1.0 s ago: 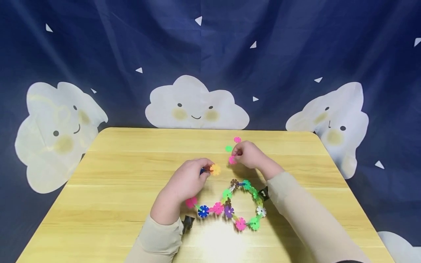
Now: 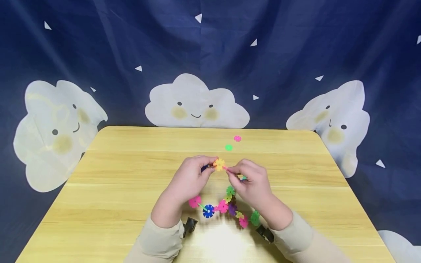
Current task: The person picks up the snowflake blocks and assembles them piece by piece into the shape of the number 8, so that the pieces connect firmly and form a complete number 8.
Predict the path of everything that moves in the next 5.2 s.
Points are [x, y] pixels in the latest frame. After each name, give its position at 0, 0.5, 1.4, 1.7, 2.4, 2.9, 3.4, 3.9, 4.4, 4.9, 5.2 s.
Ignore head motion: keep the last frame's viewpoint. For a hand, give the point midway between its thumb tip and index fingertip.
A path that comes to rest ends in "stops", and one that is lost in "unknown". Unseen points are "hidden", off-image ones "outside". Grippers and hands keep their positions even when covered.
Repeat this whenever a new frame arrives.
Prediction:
multicolored snowflake block assembly: [226, 197] [226, 196] [222, 191] [218, 192] [223, 189] [224, 189] [224, 189] [225, 186] [220, 187] [219, 183] [220, 183]
pink snowflake block: [226, 169] [226, 168] [219, 174] [216, 173] [217, 172] [219, 171] [219, 171] [215, 168] [210, 167] stops
green snowflake block: [229, 148] [229, 148] [229, 148] [228, 149] [232, 166] [229, 174] [229, 171] [224, 167] [217, 165] [217, 165] [217, 161]
pink snowflake block: [237, 138] [237, 138] [237, 138] [237, 138] [237, 138] [237, 138] [237, 138] [237, 138] [242, 144] [245, 149] [244, 147]
left hand: [216, 164] [217, 164] [215, 169] [213, 169] [216, 171] [217, 171] [218, 173] [220, 168] [215, 163] stops
right hand: [227, 173] [227, 170] [230, 148] [228, 152] [234, 167] [229, 175] [227, 175] [236, 152] [234, 146] [246, 150] [244, 150]

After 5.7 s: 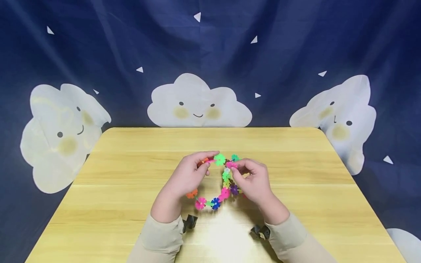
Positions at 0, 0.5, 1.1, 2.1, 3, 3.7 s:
pink snowflake block: [211, 161] [213, 162] [213, 163] [216, 162] [218, 155] [214, 163]
pink snowflake block: [231, 165] [230, 166] [231, 167] [233, 165] [230, 164] [225, 172]
left hand: [213, 157] [214, 158] [216, 161] [214, 159] [205, 157] [208, 165]
right hand: [230, 169] [228, 169] [227, 170] [230, 168] [238, 160] [234, 175]

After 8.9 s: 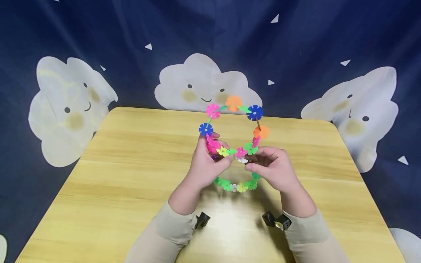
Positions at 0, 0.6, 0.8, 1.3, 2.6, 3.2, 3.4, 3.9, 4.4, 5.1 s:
multicolored snowflake block assembly: [234, 150] [236, 149] [241, 145] [249, 145] [257, 163] [252, 160] [250, 160] [247, 162] [244, 164] hidden
pink snowflake block: [256, 141] [259, 138] [268, 136] [276, 141] [285, 150] [275, 146] [272, 146] [267, 148] [262, 152] hidden
green snowflake block: [251, 149] [253, 146] [261, 143] [268, 145] [278, 158] [270, 154] [267, 153] [263, 155] [259, 158] hidden
pink snowflake block: [241, 153] [244, 150] [250, 147] [258, 148] [268, 162] [262, 158] [259, 158] [255, 158] [252, 161] hidden
left hand: [226, 147] [227, 148] [224, 148] [230, 145] [236, 167] [233, 160] [233, 160] [230, 161] [228, 164] unknown
right hand: [245, 160] [246, 160] [252, 158] [263, 154] [277, 163] [270, 161] [268, 161] [262, 163] [258, 165] unknown

